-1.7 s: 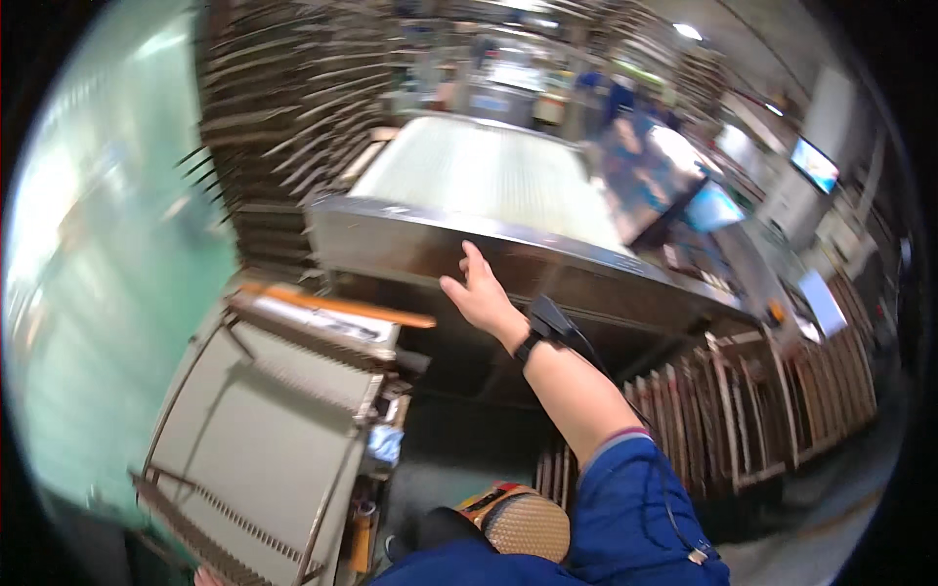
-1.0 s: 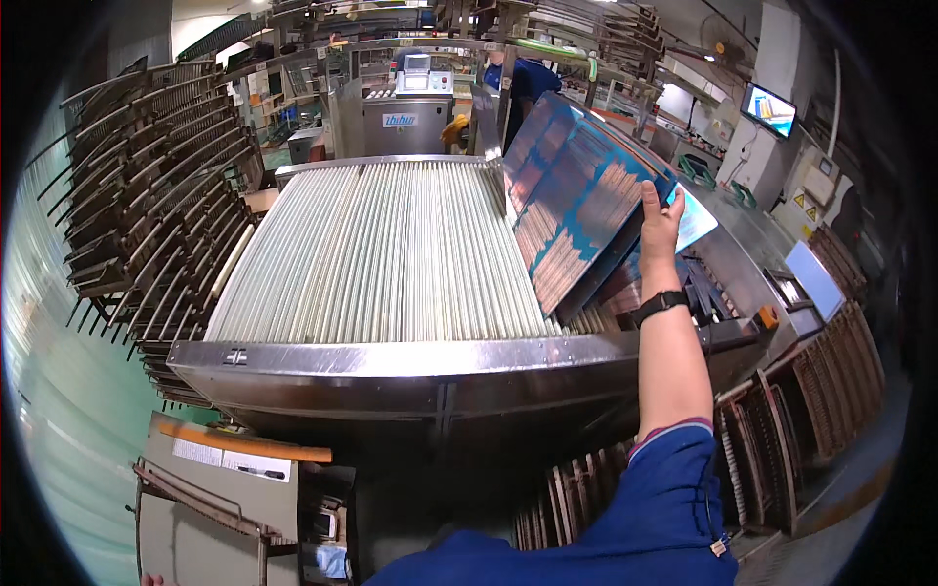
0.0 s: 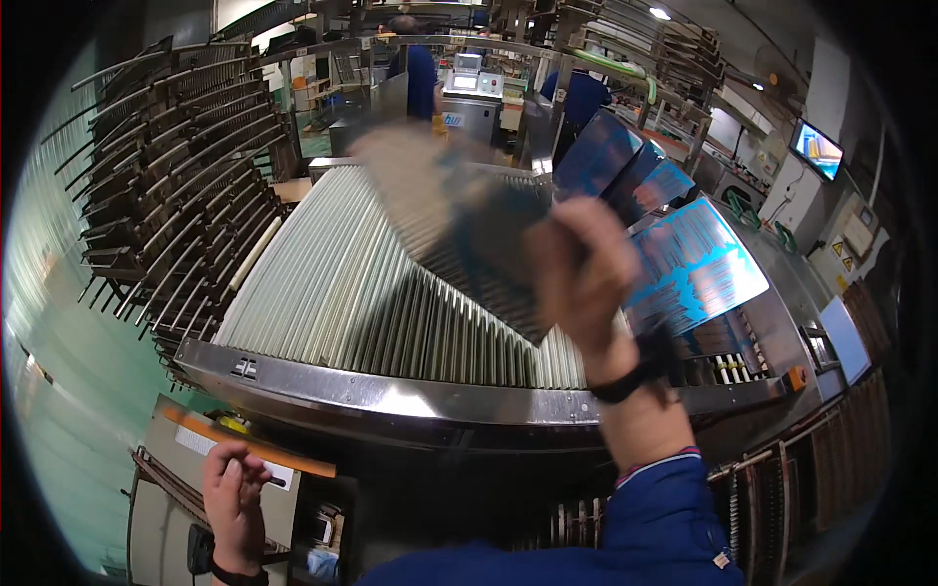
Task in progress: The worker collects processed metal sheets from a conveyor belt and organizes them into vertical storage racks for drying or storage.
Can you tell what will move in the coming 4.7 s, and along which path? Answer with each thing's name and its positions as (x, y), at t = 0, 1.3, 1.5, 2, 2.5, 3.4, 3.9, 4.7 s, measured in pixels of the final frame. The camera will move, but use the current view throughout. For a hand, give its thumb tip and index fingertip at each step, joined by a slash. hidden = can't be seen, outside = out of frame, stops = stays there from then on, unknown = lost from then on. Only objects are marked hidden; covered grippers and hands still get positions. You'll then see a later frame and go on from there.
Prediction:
stack of blue and copper sheets with wide strips: (462, 227) (95, 507) (87, 534) hidden (96, 518) (104, 515) (103, 514) (96, 523)
right hand: (542, 231)/(537, 218) (147, 427)/(150, 420) (128, 480)/(123, 464) (111, 443)/(106, 438) (134, 458)/(130, 454) (137, 465)/(137, 462) (136, 465)/(135, 463) (121, 466)/(117, 462)

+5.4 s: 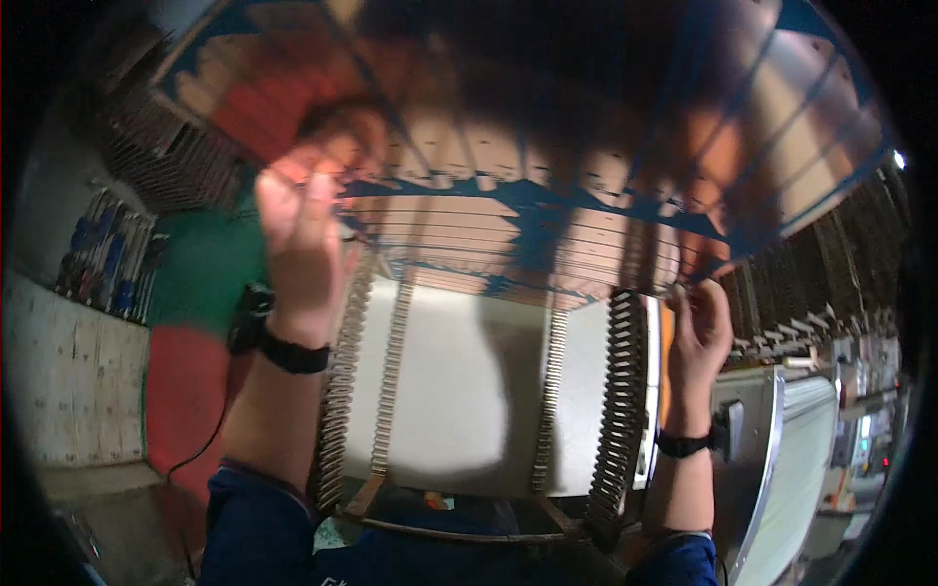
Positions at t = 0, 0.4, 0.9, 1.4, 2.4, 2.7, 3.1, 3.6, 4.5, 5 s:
stack of blue and copper sheets with wide strips: (513, 168) (530, 186) (522, 185) (523, 183) (506, 275) stops
slotted metal rack: (476, 403) (476, 403) (476, 403) (476, 403) (476, 403) (476, 403) (457, 384) (470, 377) (472, 364) (500, 355)
left hand: (315, 178)/(309, 161) (323, 187)/(328, 165) (324, 178)/(330, 154) (327, 180)/(334, 156) (322, 228)/(323, 196) (320, 200)/(325, 165) (558, 211)/(547, 198) (526, 231)/(496, 219) (484, 231)/(463, 221) (513, 187)/(482, 198)
right hand: (675, 292)/(680, 280) (648, 289)/(654, 282) (664, 302)/(673, 288) (670, 301)/(675, 296) (681, 319)/(679, 303) (660, 320)/(652, 302) (608, 296)/(607, 278) (600, 291)/(599, 283) (591, 284)/(590, 263) (627, 353)/(636, 331)

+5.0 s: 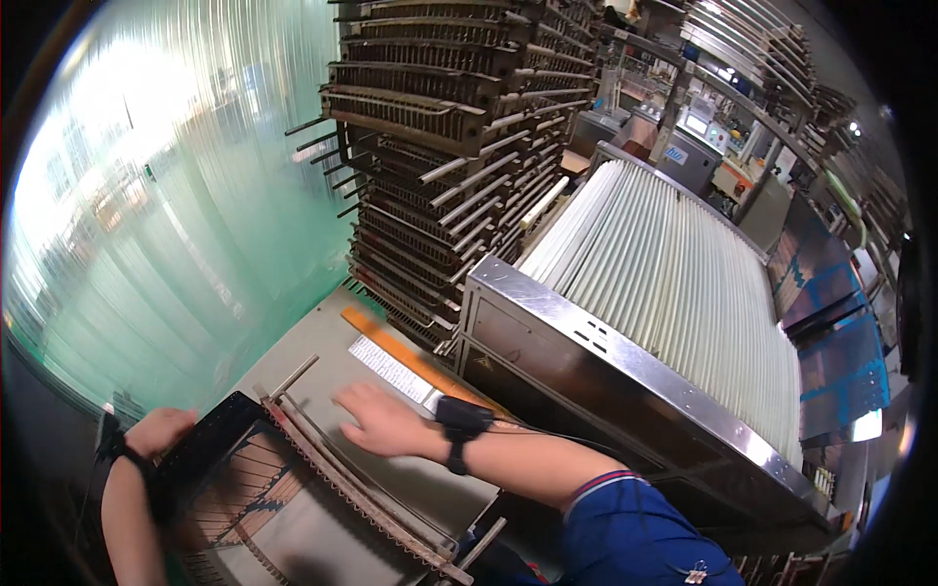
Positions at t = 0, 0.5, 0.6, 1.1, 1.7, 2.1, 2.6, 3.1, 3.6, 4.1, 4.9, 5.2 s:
stack of blue and copper sheets with fine strips: (843, 374) (843, 374) (843, 374) (843, 374) (821, 390) (839, 391) (870, 350) (664, 228) (149, 440) (73, 478) (115, 574) (116, 559)
slotted metal rack: (300, 505) (304, 537) (304, 542) (315, 548) stops
white and pink papers: hidden hidden hidden hidden hidden hidden hidden (412, 465) (412, 465) (412, 465) (390, 392) (401, 386)
left hand: (189, 415)/(191, 435) (170, 458)/(174, 464) (174, 440)/(179, 448) (170, 440)/(173, 434) (324, 318)/(338, 322) (681, 362)/(675, 368) (678, 372)/(671, 367) (610, 391)/(593, 362) unknown
right hand: (345, 426)/(338, 403) (468, 577)/(473, 544) (474, 562)/(483, 538) (597, 488)/(611, 445) (828, 454)/(825, 449) (861, 429)/(856, 411) (872, 403)/(874, 395) (837, 322)/(829, 285) unknown

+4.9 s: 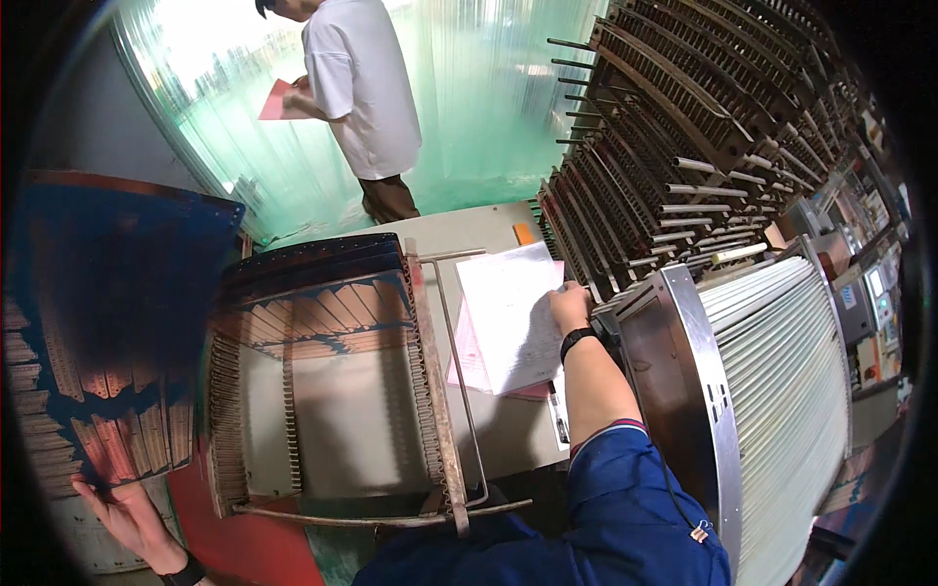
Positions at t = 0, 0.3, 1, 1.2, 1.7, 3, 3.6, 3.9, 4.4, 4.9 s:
stack of blue and copper sheets with fine strips: (114, 337) (132, 303) (234, 182) (240, 179) (224, 195) (361, 234) (143, 260) (144, 275) (205, 254) (240, 246)
white and pink papers: (509, 319) (537, 325) (550, 543) (526, 511) (493, 480) (485, 486) (485, 486) (485, 486) (485, 486) hidden
left hand: (80, 480)/(76, 455) (78, 460)/(78, 433) (80, 342)/(88, 324) (83, 333)/(92, 313) (95, 383)/(108, 382) (66, 444)/(92, 390) (33, 372)/(30, 332) (77, 324)/(75, 296) (135, 303)/(137, 279) (124, 303)/(128, 279)
right hand: (552, 294)/(569, 288) (577, 296)/(580, 288) (596, 545)/(594, 538) (563, 509)/(561, 502) (533, 446)/(539, 431) unknown

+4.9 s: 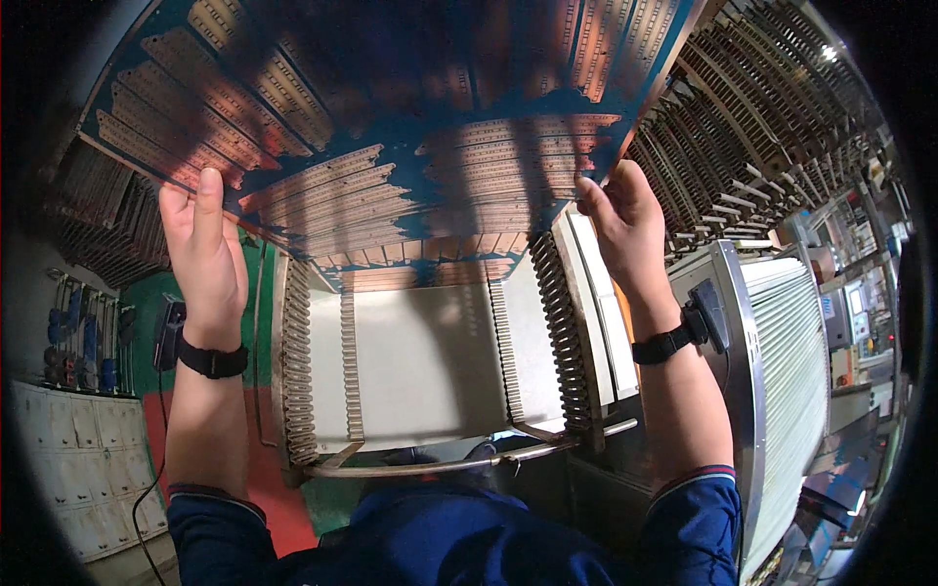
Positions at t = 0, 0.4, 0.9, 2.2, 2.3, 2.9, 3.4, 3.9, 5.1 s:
stack of blue and copper sheets with fine strips: (403, 132) (422, 160) (415, 162) (405, 182) (404, 194) (422, 256) (418, 255) (417, 255) (439, 238)
slotted metal rack: (432, 359) (432, 359) (432, 359) (432, 359) (432, 359) (432, 359) (426, 343) (421, 340) (449, 336)
left hand: (200, 175)/(207, 148) (269, 191)/(262, 170) (244, 212)/(243, 188) (243, 240)/(239, 211) (243, 241)/(243, 210) (340, 357)/(317, 318) (491, 474)/(486, 447) (475, 469)/(468, 455) (461, 267)/(451, 256)
right hand: (579, 183)/(586, 177) (565, 214)/(575, 214) (563, 227)/(567, 222) (565, 246)/(571, 245) (552, 247)/(558, 247) (557, 247)/(556, 245) (553, 239)/(551, 237) (611, 357)/(606, 347) (569, 452)/(576, 446)

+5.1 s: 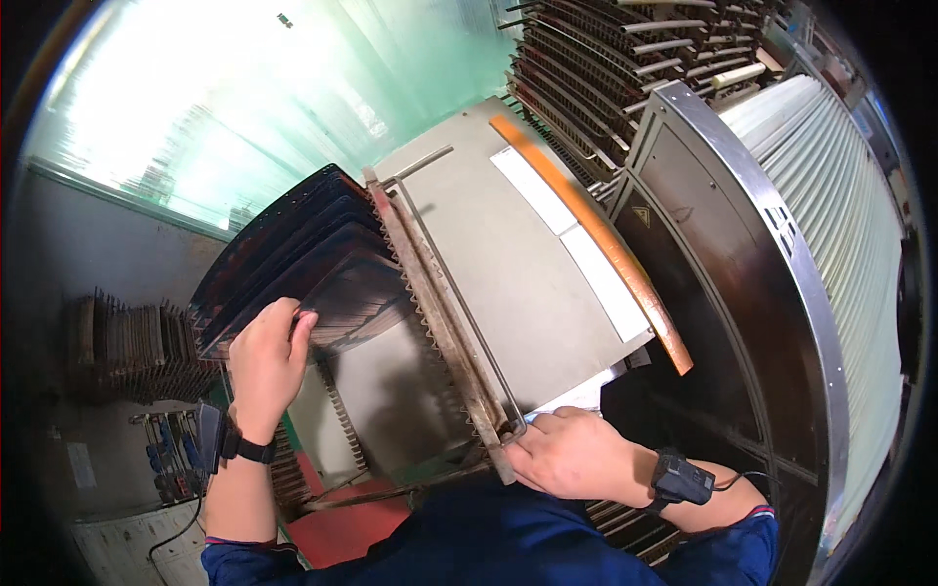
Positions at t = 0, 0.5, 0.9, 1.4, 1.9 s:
slotted metal rack: (374, 366) (378, 364) (340, 332) (325, 325) (343, 330)
left hand: (309, 321)/(296, 315) (291, 331)/(273, 306) (380, 454)/(379, 438) (366, 426)/(367, 412) (379, 372)/(380, 368)
right hand: (524, 465)/(533, 456) (527, 458)/(528, 445) (469, 423)/(466, 412) (451, 395)/(466, 373) (568, 492)/(584, 480)

